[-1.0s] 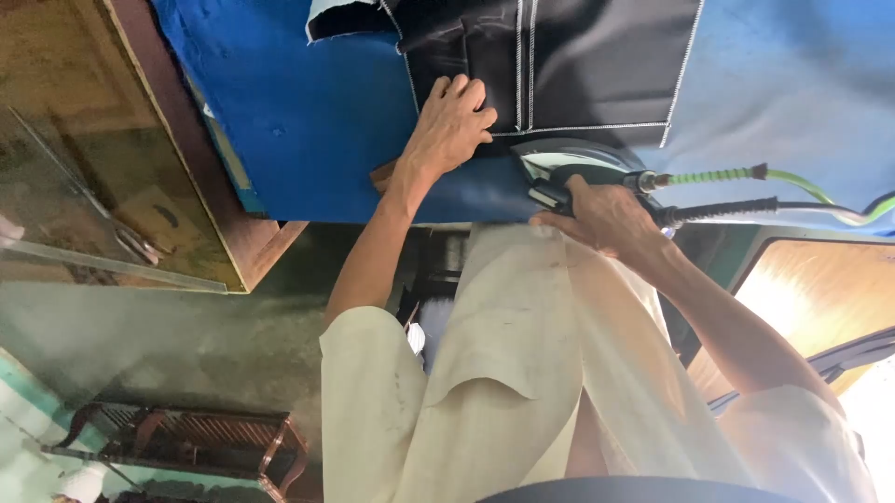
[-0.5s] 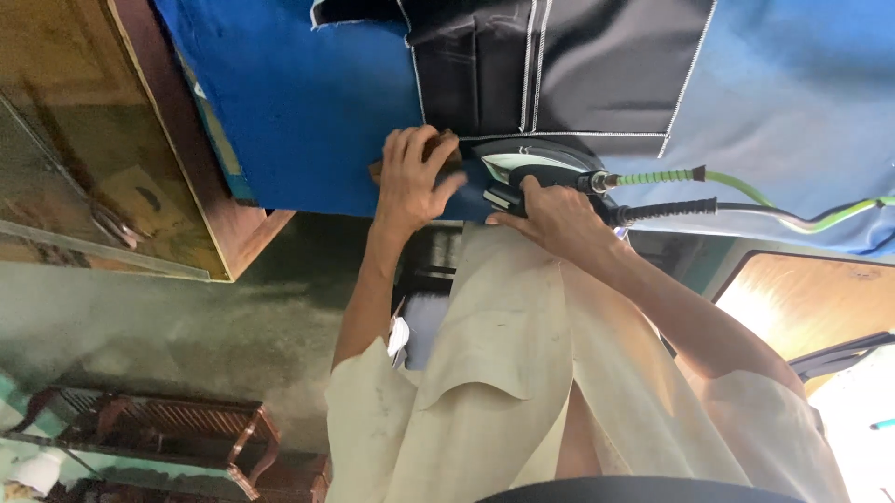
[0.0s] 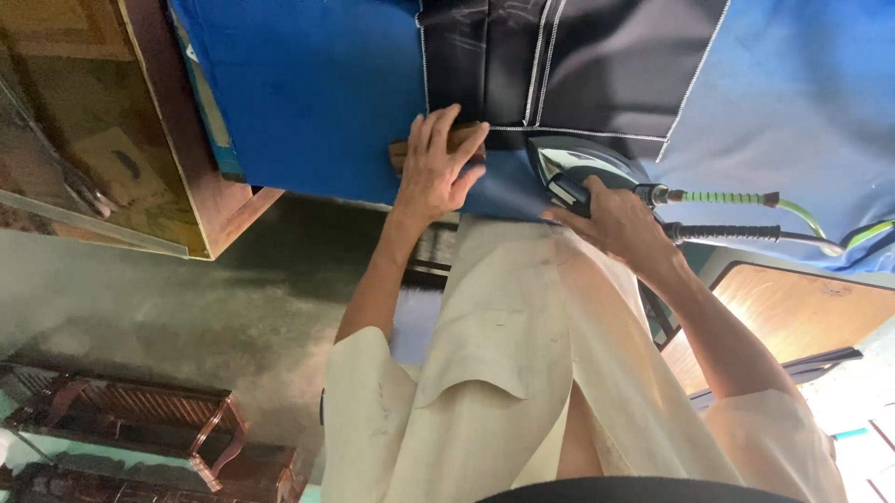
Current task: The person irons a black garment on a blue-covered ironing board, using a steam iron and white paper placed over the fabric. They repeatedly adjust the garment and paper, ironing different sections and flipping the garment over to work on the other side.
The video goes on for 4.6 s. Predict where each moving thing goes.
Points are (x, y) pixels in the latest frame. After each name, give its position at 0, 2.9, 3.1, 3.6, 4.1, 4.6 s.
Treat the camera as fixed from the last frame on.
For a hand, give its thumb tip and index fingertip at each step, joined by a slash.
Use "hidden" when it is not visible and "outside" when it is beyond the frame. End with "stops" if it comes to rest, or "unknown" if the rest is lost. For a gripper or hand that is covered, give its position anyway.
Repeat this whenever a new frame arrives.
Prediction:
steam iron: (587, 175) hidden outside stops
black garment with white patches: (559, 67) (559, 67) (559, 67) outside (399, 7) outside
wooden pressing block: (434, 148) (305, 127) (306, 135) (268, 65) (232, 8) (232, 8)
left hand: (486, 163)/(489, 127) (393, 159)/(394, 137) (339, 166)/(324, 142) (283, 72)/(238, 37) (555, 111)/(584, 91) outside
right hand: (550, 219)/(588, 201) outside/(886, 28) outside (477, 128)/(494, 128) outside outside

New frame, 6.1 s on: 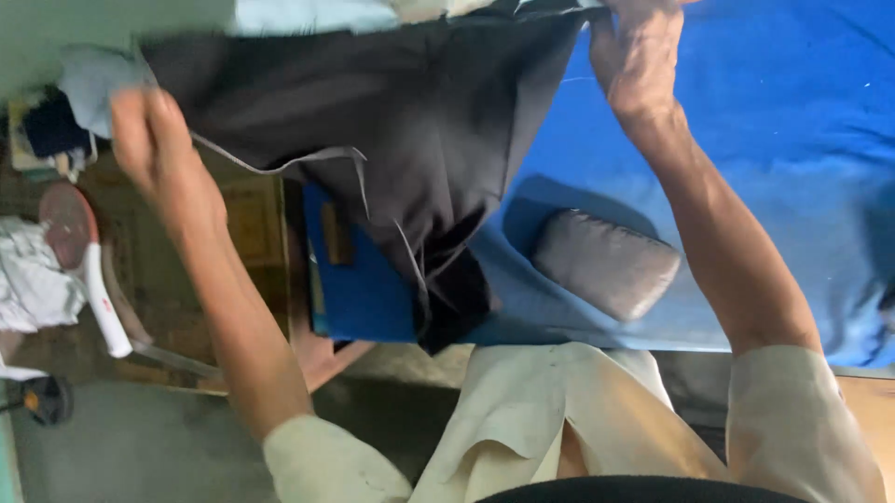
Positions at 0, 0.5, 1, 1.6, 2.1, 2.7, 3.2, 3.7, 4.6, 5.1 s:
steam iron: outside outside outside outside outside outside outside outside outside (747, 335)
black garment with white patches: (399, 140) (513, 231) (540, 239) (551, 248) (554, 249) (564, 241) (568, 240) (578, 241) (567, 248) (572, 246)
left hand: (167, 111)/(161, 145) (494, 348)/(497, 355) (493, 370)/(500, 376) (561, 374)/(566, 375) (548, 366)/(552, 372) (614, 295)/(612, 275) (623, 301)/(626, 281) (637, 302)/(641, 285) (655, 328)/(671, 311) (644, 326)/(656, 299)
right hand: (601, 22)/(593, 13) (667, 206)/(659, 204) (704, 203)/(700, 201) (652, 295)/(666, 276) (681, 233)/(694, 228) (701, 242)/(713, 217) (710, 239)/(712, 222) (794, 235)/(800, 222) outside (724, 377)/(742, 355)

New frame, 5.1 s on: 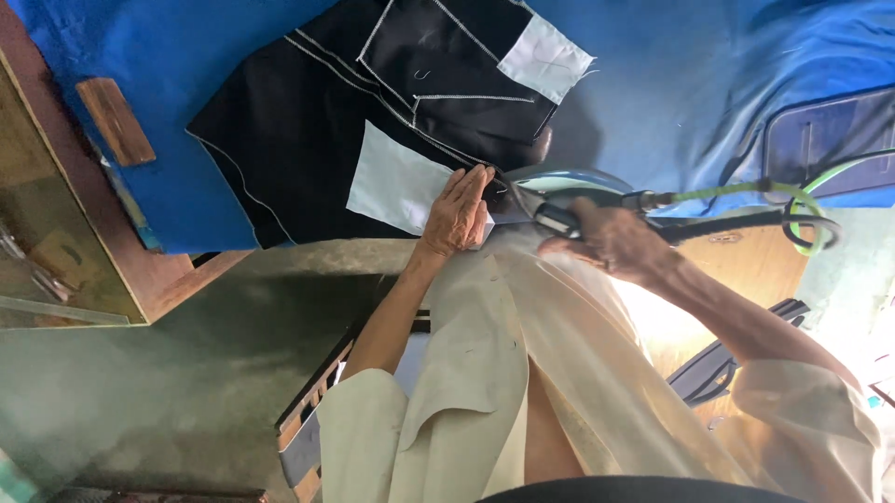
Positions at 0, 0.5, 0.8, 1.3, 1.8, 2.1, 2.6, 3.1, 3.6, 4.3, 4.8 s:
steam iron: (571, 203) (523, 181) (502, 169) (494, 161) (438, 110) (431, 105) (438, 109) (513, 169) (498, 158) (486, 153) (487, 161)
black garment with white patches: (385, 115) (383, 114) (378, 108) (362, 106) (360, 113) (366, 119) (369, 114) (368, 116) (374, 102) (381, 106) (381, 106)
wooden pressing block: (116, 122) (116, 122) (116, 122) (116, 122) (116, 122) (116, 122) (116, 122) (116, 122) (116, 122) (116, 122) (106, 96)
left hand: (485, 202)/(489, 171) (437, 170)/(446, 144) (428, 140)/(430, 128) (402, 110)/(402, 114) (353, 138)/(352, 125) (508, 208)/(500, 180) (517, 217)/(512, 177) (408, 158)/(400, 157) (404, 103)/(390, 118) (200, 140)/(194, 133) (123, 95)/(87, 96)
right hand: (541, 252)/(568, 224) (486, 214)/(523, 205) (461, 200)/(499, 193) (453, 204)/(496, 177) (394, 139)/(442, 130) (381, 132)/(429, 124) (381, 138)/(426, 124) (473, 196)/(512, 179) (459, 195)/(499, 179) (460, 190)/(497, 178) (462, 201)/(498, 188)

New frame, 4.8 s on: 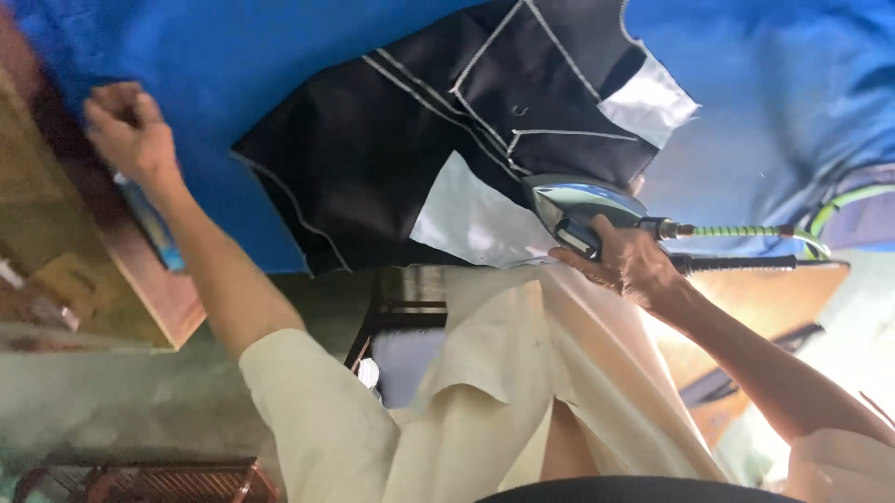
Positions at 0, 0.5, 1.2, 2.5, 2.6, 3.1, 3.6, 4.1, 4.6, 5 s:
steam iron: (587, 212) (584, 222) (615, 224) (735, 227) (768, 217) (804, 180) stops
black garment with white patches: (461, 140) (461, 140) (461, 140) (461, 140) (461, 140) (461, 140) (468, 147) (486, 150) (502, 153) (505, 156)
wooden pressing block: (119, 101) (129, 100) (486, 221) (564, 211) (561, 210) (459, 189) (231, 196) stops
left hand: (135, 97)/(91, 98) (150, 90)/(91, 83) (522, 236)/(527, 196) (572, 226)/(619, 221) (571, 227)/(620, 222) (484, 216)/(490, 182) (335, 239)/(306, 253) (517, 262)/(510, 288) (551, 217)/(565, 199) (549, 216)/(570, 196)
right hand: (562, 255)/(598, 242) (561, 260)/(589, 242) (590, 276)/(620, 254) (755, 229)/(745, 230) (801, 198)/(778, 231) (870, 151)/(892, 153) (661, 119)/(684, 78) (687, 124)/(716, 92) (579, 226)/(596, 191) (741, 195)/(779, 177)

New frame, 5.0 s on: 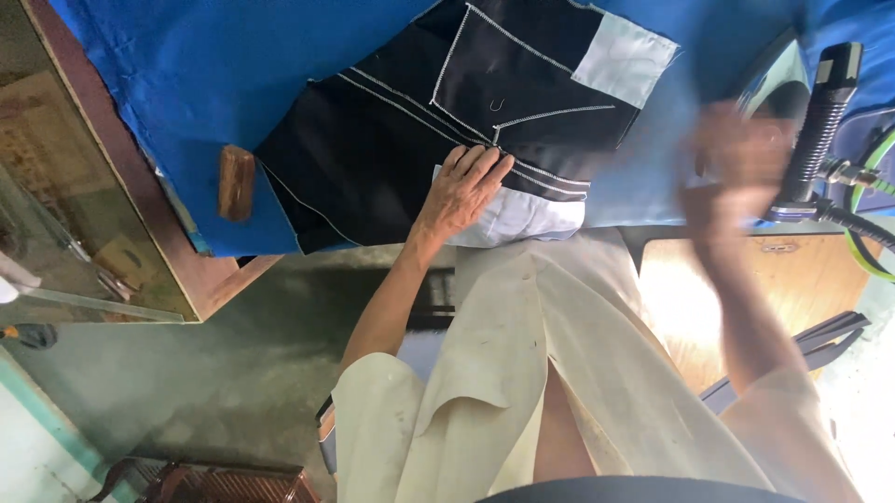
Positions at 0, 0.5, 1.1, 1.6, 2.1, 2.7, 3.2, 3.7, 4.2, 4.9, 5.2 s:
steam iron: (783, 126) (770, 142) (564, 212) (544, 200) (549, 196) (527, 179) (504, 170) (473, 165) (455, 145) stops
left hand: (497, 180)/(513, 158) (493, 182)/(506, 160) (472, 170)/(499, 142) (469, 169)/(494, 155) (454, 151)/(472, 136) (432, 136)/(450, 121) (423, 122)/(443, 114) (380, 119)/(396, 107) (260, 166)/(236, 147) (259, 165)/(214, 157) (260, 165)/(214, 156)
right hand: (684, 140)/(715, 112) (796, 87)/(800, 114) (534, 249)/(575, 234) (500, 219)/(542, 224) (511, 218)/(545, 226) (487, 211)/(522, 223) (462, 200)/(498, 214) (414, 183)/(458, 199) (388, 163)/(435, 177) (389, 166)/(440, 171) (398, 167)/(446, 179)

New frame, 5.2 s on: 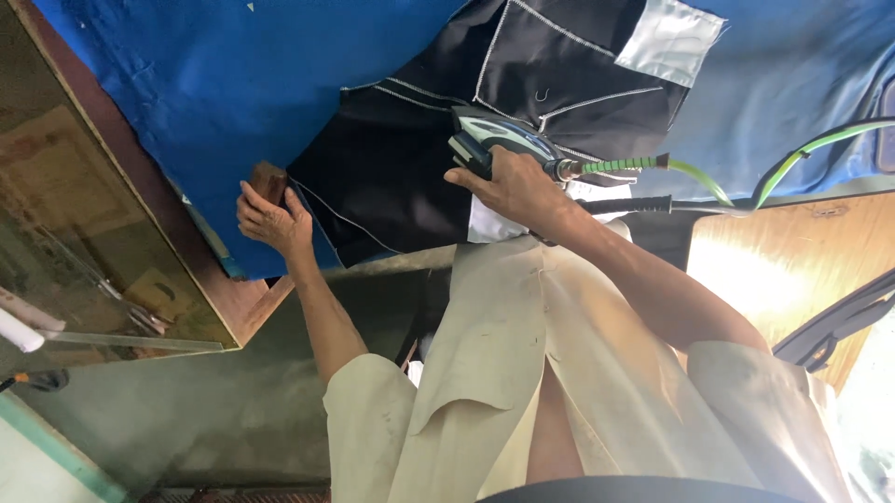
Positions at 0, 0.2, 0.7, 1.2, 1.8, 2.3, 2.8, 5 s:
steam iron: (506, 147) (508, 147) (567, 176) (561, 175) (587, 180) (586, 186) (598, 185) hidden
wooden pressing block: (266, 190) (265, 191) (264, 193) (272, 181) (475, 148) (471, 132) (471, 133) (545, 163)
left hand: (287, 186)/(241, 182) (286, 186)/(241, 184) (284, 189)/(242, 184) (295, 176)/(250, 168) (497, 171)/(516, 136) (498, 160)/(513, 115) (499, 159)/(513, 117) (568, 181)/(593, 148)
right hand: (449, 175)/(492, 181) (447, 175)/(489, 184) (507, 206)/(547, 210) (512, 200)/(546, 218) (548, 207)/(580, 225) (545, 213)/(577, 227) (560, 209)/(590, 227) unknown

